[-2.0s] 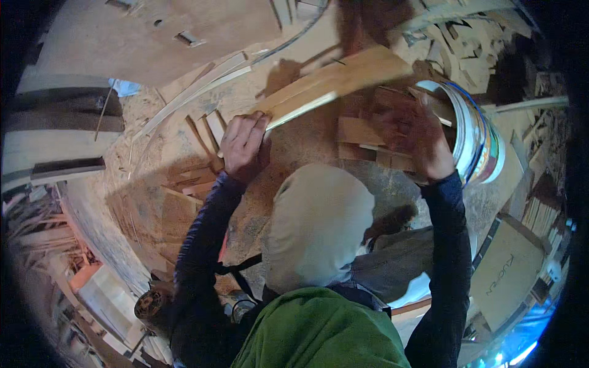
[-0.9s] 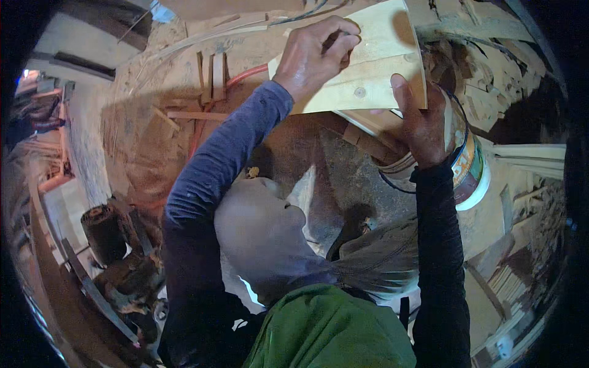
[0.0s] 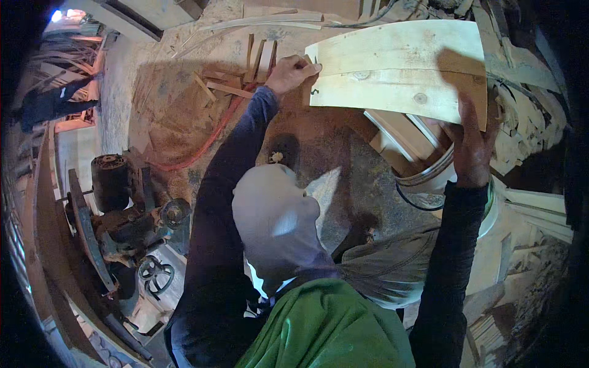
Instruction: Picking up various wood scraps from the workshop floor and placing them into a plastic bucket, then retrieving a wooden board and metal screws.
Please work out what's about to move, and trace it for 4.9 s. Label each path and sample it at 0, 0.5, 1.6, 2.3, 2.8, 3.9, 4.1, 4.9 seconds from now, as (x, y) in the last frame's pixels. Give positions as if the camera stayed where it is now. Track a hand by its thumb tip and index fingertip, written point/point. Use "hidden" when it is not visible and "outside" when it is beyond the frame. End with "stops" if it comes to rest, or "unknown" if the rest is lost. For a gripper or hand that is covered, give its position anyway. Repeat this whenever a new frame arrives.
wide pale wooden board: (396, 72) (409, 73) (419, 64) (414, 64) (419, 67) (332, 41) (342, 43) (363, 47)
dark metal screw: (315, 92) (326, 87) (323, 66) (311, 68) (316, 66) hidden hidden hidden
left hand: (319, 68)/(313, 71) (302, 69)/(302, 68) (318, 61)/(315, 57) (308, 60)/(303, 62) (316, 63)/(313, 63) (222, 341)/(225, 331) unknown
right hand: (459, 103)/(461, 89) (473, 106)/(470, 93) (470, 92)/(457, 79) (460, 83)/(446, 76) (463, 83)/(449, 76) (364, 34)/(369, 33) (373, 33)/(372, 35) (395, 42)/(396, 43)

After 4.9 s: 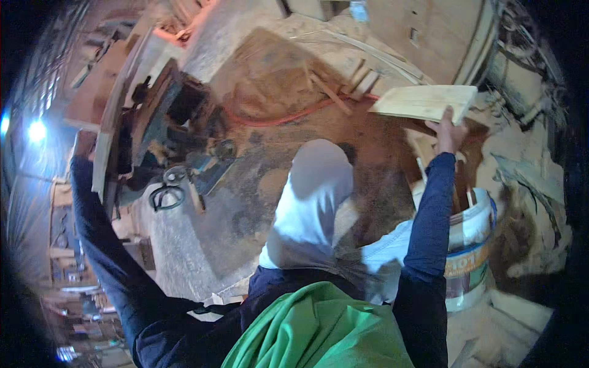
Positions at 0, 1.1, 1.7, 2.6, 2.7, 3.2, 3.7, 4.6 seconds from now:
wide pale wooden board: (425, 101) (448, 92) (426, 84) (401, 80) (399, 78) (400, 72) (377, 70) (356, 68)
long wooden plank: (124, 78) (124, 78) (124, 78) (172, 5) (166, 7) (78, 53) (70, 100) (69, 142)
left hand: (336, 207)/(333, 198) (388, 49)/(377, 47) (307, 36)/(298, 36) outside outside unknown
right hand: (448, 107)/(450, 109) (480, 136)/(482, 130) (472, 121)/(465, 115) (459, 111)/(450, 105) (458, 109)/(450, 104) (458, 105)/(449, 97) (434, 93)/(426, 89) (414, 86)/(406, 83)

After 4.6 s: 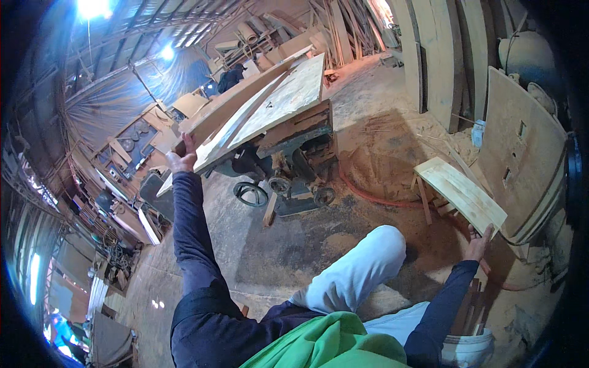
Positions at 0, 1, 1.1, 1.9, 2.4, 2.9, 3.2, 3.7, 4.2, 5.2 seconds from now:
wide pale wooden board: (462, 193) (463, 193) (458, 187) (500, 204) (492, 214) (487, 243) (486, 248) (483, 271) (481, 260) (472, 280)
white plastic bucket with blue handle: (466, 351) (466, 351) (466, 351) (466, 351) (466, 351) (466, 351) (466, 351) (466, 351) (466, 351) (446, 365)
long wooden plank: (237, 97) (233, 116) (233, 116) hidden hidden hidden hidden hidden hidden hidden
left hand: (175, 145)/(183, 135) (195, 186)/(209, 202) (237, 191)/(250, 199) (468, 148)/(472, 157) (463, 166)/(466, 173) (464, 187)/(466, 192) (466, 192)/(468, 195) (465, 205)/(468, 208) (460, 198)/(467, 192) (470, 239)/(478, 238)
right hand: (492, 225)/(489, 221) (491, 223)/(484, 219) (490, 222)/(485, 216) (517, 264)/(518, 253) (337, 195)/(379, 162) (297, 186)/(328, 159) (311, 196)/(335, 167) (366, 220)/(386, 196) (436, 247)/(444, 236) (463, 345)/(467, 360)

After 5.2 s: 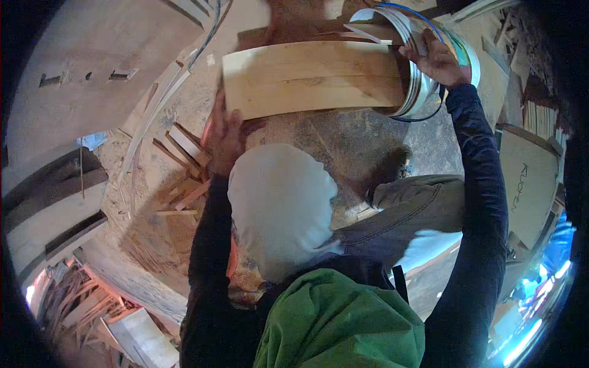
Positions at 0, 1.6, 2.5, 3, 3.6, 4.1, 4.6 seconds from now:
wide pale wooden board: (313, 78) (375, 86) stops
white plastic bucket with blue handle: (428, 64) (422, 55) (430, 62) (417, 60) (426, 54) stops
bunch of short wood offcuts: (184, 149) (185, 143) (336, 71) (333, 55) hidden hidden hidden
bunch of narrow wood sticks: (189, 200) (189, 200) (189, 200) (189, 200) (189, 200) (188, 218) (188, 214)
left hand: (239, 110)/(229, 92) (191, 152)/(181, 165) (321, 104)/(328, 63) (330, 82)/(332, 70) (213, 206)/(210, 205) (192, 207)/(196, 216) (192, 204)/(194, 210)
right hand: (405, 51)/(417, 35) (437, 64)/(427, 43) (412, 46)/(429, 46) (400, 53)/(411, 47) (452, 52)/(441, 47) (463, 59)/(448, 49) (446, 64)/(436, 46)

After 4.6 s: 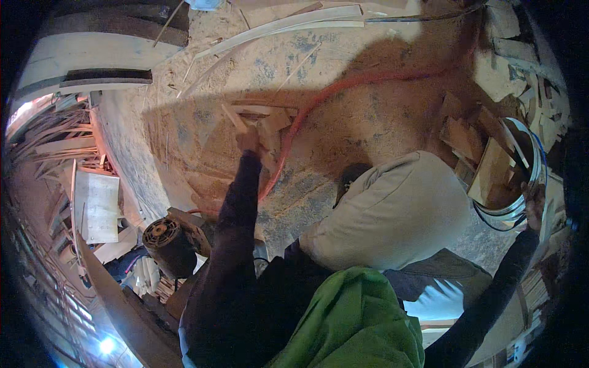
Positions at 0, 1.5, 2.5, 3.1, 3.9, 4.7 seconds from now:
white plastic bucket with blue handle: (520, 173) (516, 174) (524, 192) (526, 194) (514, 173) (519, 178)
bunch of narrow wood sticks: (248, 133) (259, 107) (463, 136) (503, 167) stops
flat brown wood scraps: (274, 127) (274, 127) (274, 127) (274, 127) (274, 127) (255, 126)
left hand: (256, 126)/(251, 133) (284, 103)/(261, 114) (437, 142)/(453, 110) (494, 163)/(507, 142) (243, 149)/(236, 151) (254, 125)/(240, 114)
right hand: (529, 199)/(532, 181) (536, 200)/(536, 181) (528, 179)/(529, 179) (523, 172)/(528, 171) (526, 187)/(530, 176) (531, 189)/(531, 186)

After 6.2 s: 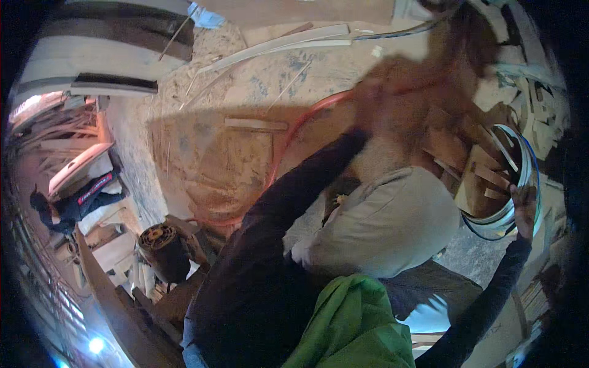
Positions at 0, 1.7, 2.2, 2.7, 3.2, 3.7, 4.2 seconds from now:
white plastic bucket with blue handle: (508, 181) (513, 189) (514, 195) (506, 175) (513, 180) (506, 182) (511, 189)
narrow wooden slat: (256, 124) (375, 90) (483, 126) hidden hidden hidden hidden
long thin pale wood strip: (276, 44) (276, 44) (276, 44) (276, 44) (280, 45) (284, 45) (286, 55)
left hand: (382, 93)/(378, 94) (317, 109)/(317, 105) (463, 110)/(460, 107) (292, 129)/(289, 130) (261, 154)/(259, 140) (294, 56)/(291, 40) (292, 53)/(285, 41)
right hand: (524, 187)/(520, 183) (510, 183)/(517, 183) (512, 187)/(521, 186) (518, 186)/(520, 183) (523, 195)/(528, 187) (521, 207)/(520, 199) (524, 204)/(524, 195)

